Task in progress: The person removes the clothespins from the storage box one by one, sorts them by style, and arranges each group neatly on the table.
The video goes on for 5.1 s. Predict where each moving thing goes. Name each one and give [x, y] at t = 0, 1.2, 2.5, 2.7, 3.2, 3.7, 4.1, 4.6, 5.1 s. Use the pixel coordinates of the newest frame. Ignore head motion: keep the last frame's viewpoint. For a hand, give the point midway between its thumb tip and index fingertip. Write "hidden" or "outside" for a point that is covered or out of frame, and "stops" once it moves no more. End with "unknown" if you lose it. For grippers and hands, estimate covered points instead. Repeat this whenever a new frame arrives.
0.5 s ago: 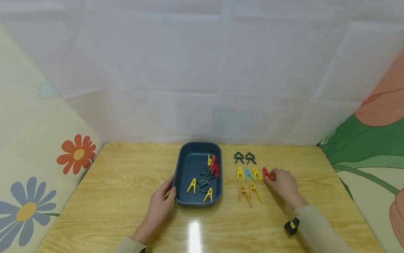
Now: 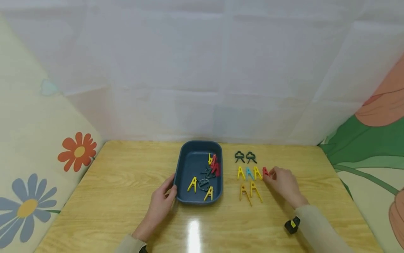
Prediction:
dark green cloud-shaped clip: [204, 183] [204, 183] [200, 184] [198, 183] [198, 183] [198, 182] [197, 180] [205, 160] [239, 146]
right hand: [253, 175] [205, 166] [186, 179] [188, 177] [190, 178] [189, 178] [190, 176] [199, 159] [230, 147]

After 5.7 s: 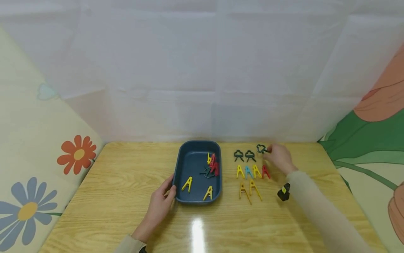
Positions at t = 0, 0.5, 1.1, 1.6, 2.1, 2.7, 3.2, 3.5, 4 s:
right hand: [251, 153] [252, 162] [251, 161] [249, 161] [249, 161] [250, 157] [240, 149] [229, 147] [208, 149]

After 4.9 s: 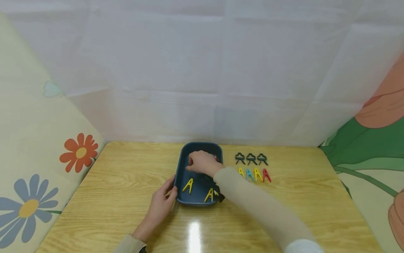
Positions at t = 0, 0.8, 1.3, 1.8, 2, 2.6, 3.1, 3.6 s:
yellow clothespin: [189, 186] [188, 186] [189, 186] [191, 174] [191, 173] [190, 173] [190, 166] [207, 157]
right hand: [176, 167] [181, 181] [181, 183] [182, 169] [182, 170] [181, 174] [184, 169] [199, 162]

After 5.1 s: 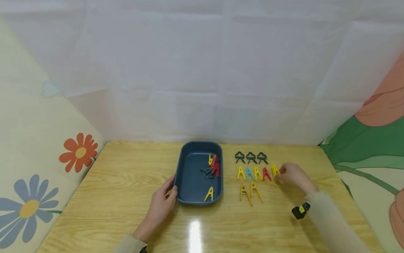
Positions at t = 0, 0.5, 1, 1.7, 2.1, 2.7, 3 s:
right hand: [264, 174] [263, 177] [263, 176] [264, 172] [257, 166] [235, 156] [221, 153]

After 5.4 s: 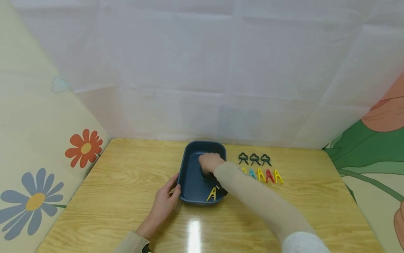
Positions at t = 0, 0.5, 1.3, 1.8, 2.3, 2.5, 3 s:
dark green cloud-shaped clip: [205, 175] [199, 173] [195, 172] [195, 172] [195, 171] [196, 169] [204, 162]

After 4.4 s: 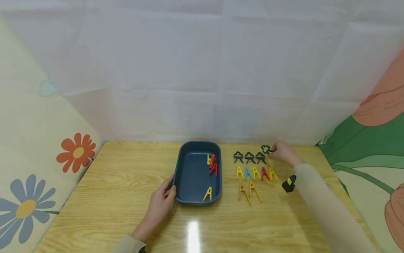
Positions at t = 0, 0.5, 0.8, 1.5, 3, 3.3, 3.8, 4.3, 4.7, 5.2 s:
dark green cloud-shaped clip: [267, 150] [273, 155] [273, 155] stops
right hand: [256, 154] [264, 162] [264, 162] [259, 163] [260, 164] [260, 160] [246, 154] [225, 156] [209, 166] [196, 182]

